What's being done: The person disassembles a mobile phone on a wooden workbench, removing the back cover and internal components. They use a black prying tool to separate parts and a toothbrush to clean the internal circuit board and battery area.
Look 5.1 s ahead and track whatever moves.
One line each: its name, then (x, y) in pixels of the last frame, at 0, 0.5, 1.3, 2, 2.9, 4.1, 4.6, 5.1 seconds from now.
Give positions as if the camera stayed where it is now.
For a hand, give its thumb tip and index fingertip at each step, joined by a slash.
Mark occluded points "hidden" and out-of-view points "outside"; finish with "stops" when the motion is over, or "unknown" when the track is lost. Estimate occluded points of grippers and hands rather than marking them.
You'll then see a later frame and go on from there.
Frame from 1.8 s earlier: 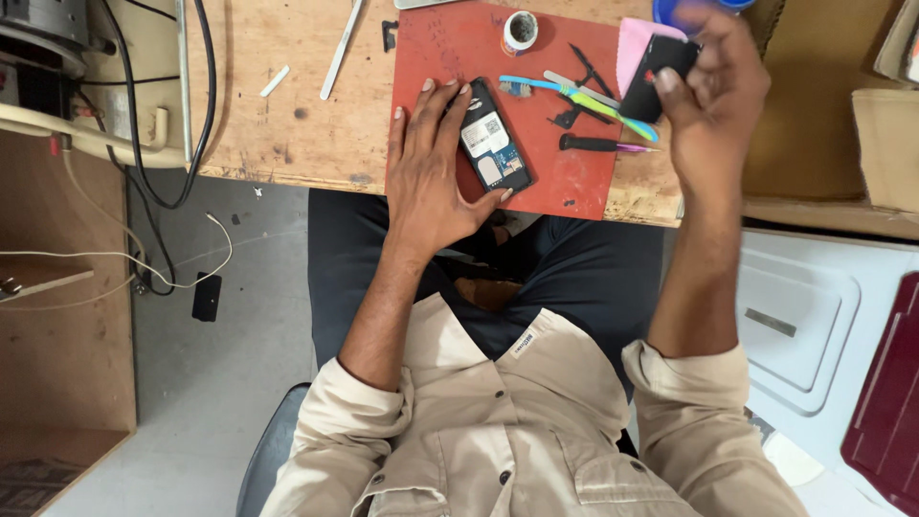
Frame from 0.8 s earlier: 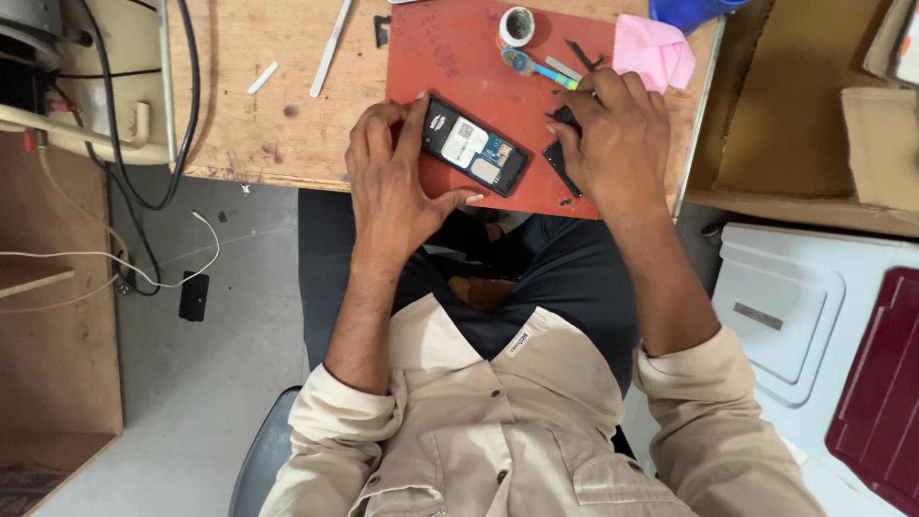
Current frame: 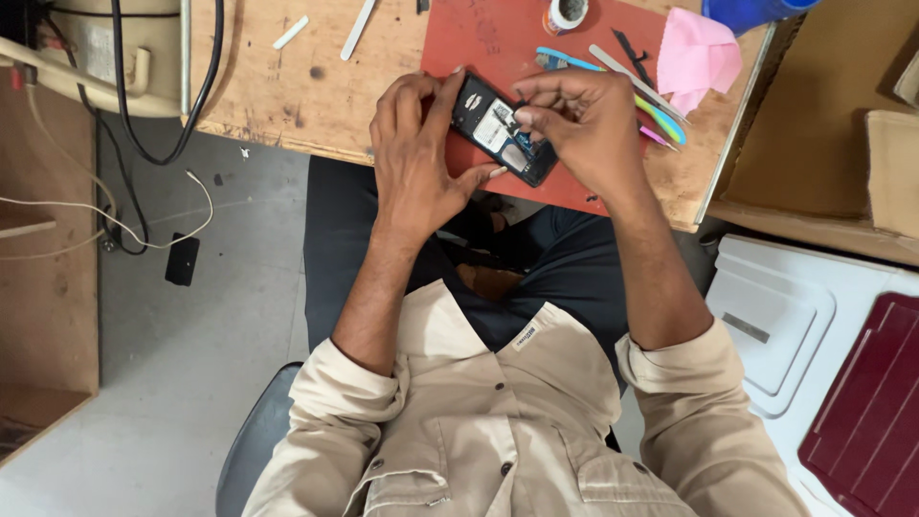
black mobile phone with open back: (501, 129) (494, 126) (496, 127) (502, 130) (514, 145) stops
small black plastic frame piece: (521, 126) (502, 141) (505, 141) (501, 137) (554, 148) (547, 151) (543, 152) hidden
left hand: (501, 173)/(455, 74) (503, 164)/(456, 76) (481, 129)/(457, 78) (468, 121)/(459, 76) (486, 134)/(466, 116) (479, 119)/(467, 94) stops
right hand: (520, 108)/(516, 85) (493, 136)/(504, 123) (509, 140)/(511, 122) (517, 133)/(520, 133) (564, 141)/(568, 136) (557, 144)/(559, 133) (552, 147)/(556, 139) (565, 135)/(562, 119)

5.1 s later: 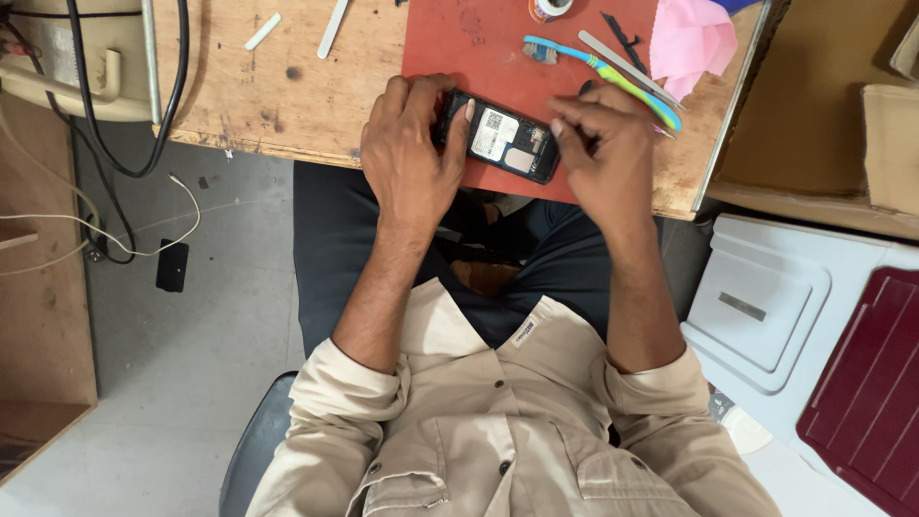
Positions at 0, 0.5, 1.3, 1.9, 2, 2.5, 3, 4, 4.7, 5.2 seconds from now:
thin black plastic frame piece: (623, 42) (623, 42) (623, 42) (623, 42) (623, 42) (621, 39) (507, 148) (514, 143) (512, 159) (511, 160)
left hand: (466, 110)/(448, 81) (466, 111)/(451, 75) (469, 122)/(447, 107) (468, 118)/(456, 104) (463, 114)/(455, 103) (458, 123)/(452, 93) (462, 132)/(454, 98) (461, 130)/(454, 101) (463, 132)/(455, 103) (474, 163)/(473, 104)
right hand: (554, 123)/(549, 106) (517, 143)/(534, 118) (596, 113)/(600, 100) (665, 140)/(669, 132) (672, 133)/(676, 122) (638, 45)/(639, 32) (517, 169)/(516, 164) (534, 149)/(537, 143) (524, 180)/(514, 174) (519, 180)/(512, 179)

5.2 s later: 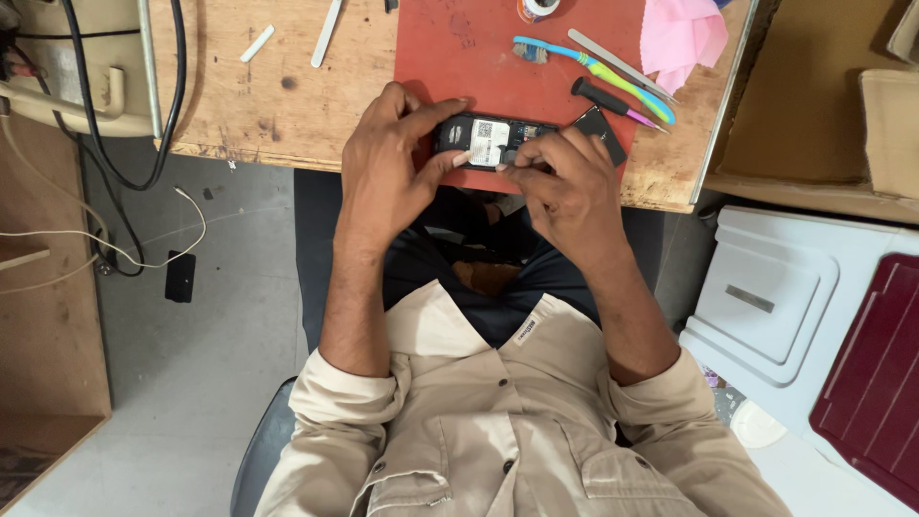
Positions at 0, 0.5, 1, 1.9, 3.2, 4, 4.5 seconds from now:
left hand: (467, 160)/(464, 101) (457, 164)/(469, 101) (457, 164)/(468, 101) (534, 355)/(550, 325) (492, 186)/(497, 164) (490, 165)/(483, 157) (485, 152)/(485, 143)
right hand: (514, 175)/(506, 174) (510, 179)/(509, 176) (519, 169)/(530, 156) (519, 178)/(527, 158) (543, 174)/(542, 171) (542, 167)/(546, 156) (537, 167)/(540, 152)

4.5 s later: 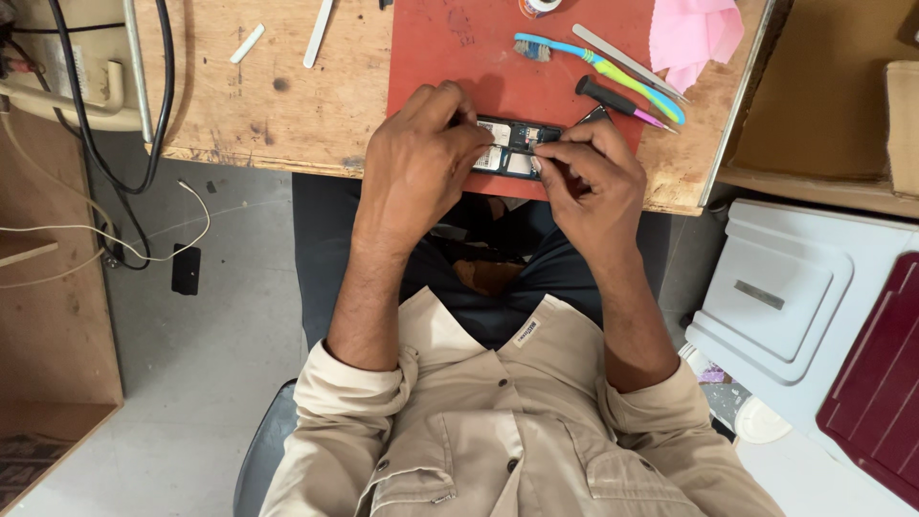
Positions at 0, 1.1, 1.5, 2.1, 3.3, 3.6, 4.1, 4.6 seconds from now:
thin black plastic frame piece: (514, 149) (515, 157) (490, 145) hidden hidden hidden hidden hidden
left hand: (484, 148)/(483, 139) (514, 181)/(498, 154) (493, 140)/(474, 124) (437, 111)/(434, 87) (456, 166)/(452, 114) (459, 162)/(453, 116) (460, 160)/(459, 116) (481, 155)/(459, 121)
right hand: (539, 162)/(542, 147) (536, 135)/(515, 129) (515, 186)/(527, 166) (539, 171)/(539, 167) (524, 171)/(523, 167) (526, 174)/(524, 168) stops

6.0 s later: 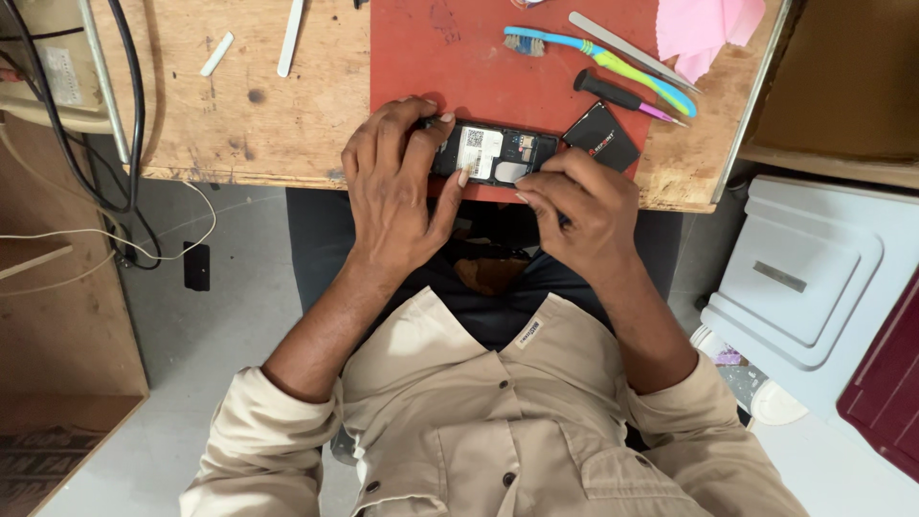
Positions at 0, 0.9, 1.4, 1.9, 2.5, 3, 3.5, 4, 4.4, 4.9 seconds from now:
left hand: (464, 170)/(445, 119) (502, 190)/(505, 183) (498, 186)/(497, 180) (484, 174)/(493, 163) (475, 183)/(480, 170) (489, 182)/(493, 173) (492, 181)/(495, 181) (501, 186)/(507, 187) (459, 184)/(462, 151) (445, 197)/(467, 150)
right hand: (522, 187)/(526, 182) (542, 188)/(532, 179) (543, 181)/(530, 166) (521, 204)/(529, 166) (529, 204)/(533, 156) (526, 203)/(531, 156) (526, 198)/(521, 152) (528, 187)/(520, 144) (521, 201)/(529, 141) (518, 187)/(536, 148)

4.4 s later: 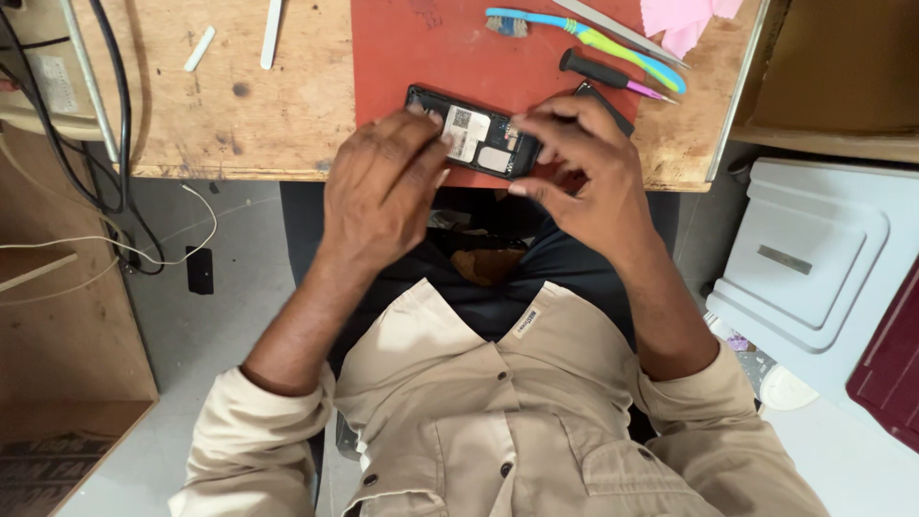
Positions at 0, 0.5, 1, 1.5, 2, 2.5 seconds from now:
black mobile phone with open back: (471, 134) (477, 142) (470, 152) (475, 149) (476, 147) (449, 97)
left hand: (451, 174)/(452, 140) (439, 188)/(459, 139) (429, 164)/(415, 107) (449, 150)/(438, 129) (457, 145)/(446, 122) (439, 64)/(428, 49)
right hand: (515, 190)/(520, 128) (512, 176)/(528, 136) (509, 187)/(520, 131) (518, 153)/(522, 123) (528, 133)/(525, 118) (602, 145)/(628, 100)

